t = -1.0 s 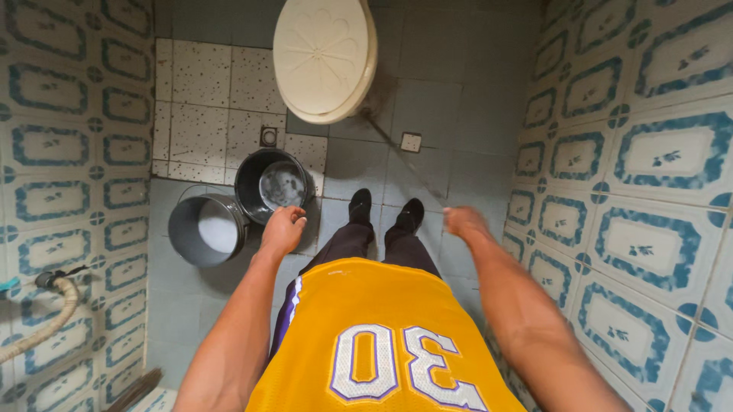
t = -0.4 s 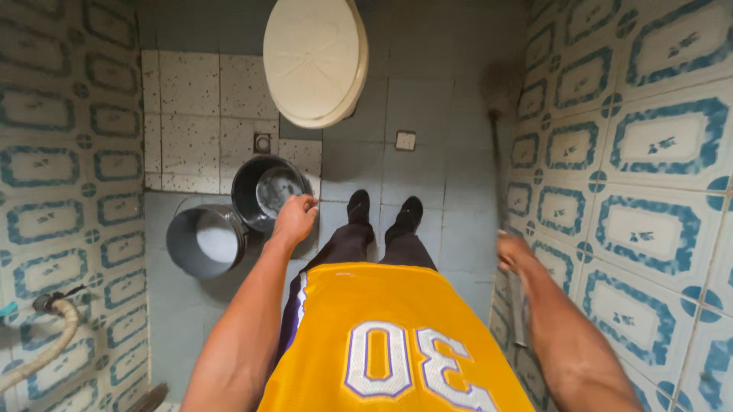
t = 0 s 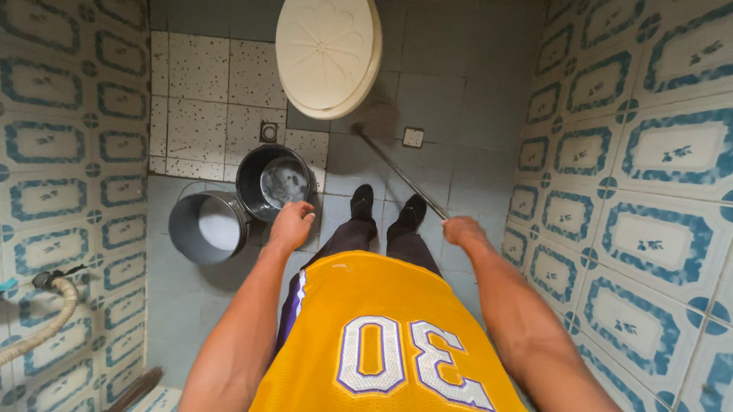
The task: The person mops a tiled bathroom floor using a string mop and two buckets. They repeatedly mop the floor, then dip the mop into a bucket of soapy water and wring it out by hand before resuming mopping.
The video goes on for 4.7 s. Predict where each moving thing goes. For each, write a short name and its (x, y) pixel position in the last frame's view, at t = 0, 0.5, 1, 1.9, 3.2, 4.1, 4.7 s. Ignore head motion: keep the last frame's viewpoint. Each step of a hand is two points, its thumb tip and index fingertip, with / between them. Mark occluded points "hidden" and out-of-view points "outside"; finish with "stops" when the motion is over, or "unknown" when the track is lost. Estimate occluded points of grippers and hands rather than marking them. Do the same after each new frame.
string mop with metal handle: (394, 168) (522, 162) (384, 173) (502, 200) (491, 168) (521, 174) (397, 136)
left hand: (311, 216)/(309, 209) (311, 212)/(309, 204) (317, 218)/(315, 210) (333, 201)/(332, 192) (325, 146)/(332, 137) (313, 150)/(323, 144) (330, 143)/(335, 137)
right hand: (442, 221)/(451, 228) (521, 224)/(522, 238) (429, 241)/(436, 247) (490, 279)/(495, 286) (479, 215)/(479, 229) (521, 244)/(518, 261) (433, 196)/(439, 203)

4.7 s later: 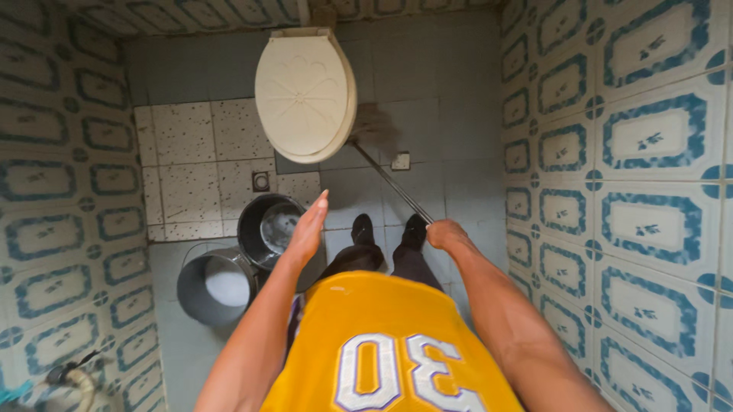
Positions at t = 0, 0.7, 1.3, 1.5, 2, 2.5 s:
string mop with metal handle: (385, 175) (459, 185) (437, 185) (517, 205) (449, 232) (453, 242)
left hand: (323, 204)/(326, 194) (298, 209)/(306, 205) (341, 223)/(344, 218) (365, 221)/(367, 216) (388, 231)/(389, 225) (384, 228)/(384, 223)
right hand: (431, 228)/(438, 233) (460, 248)/(462, 258) (489, 253)/(494, 259) (534, 277)/(534, 287) (506, 323)/(512, 322) (522, 317)/(528, 327)

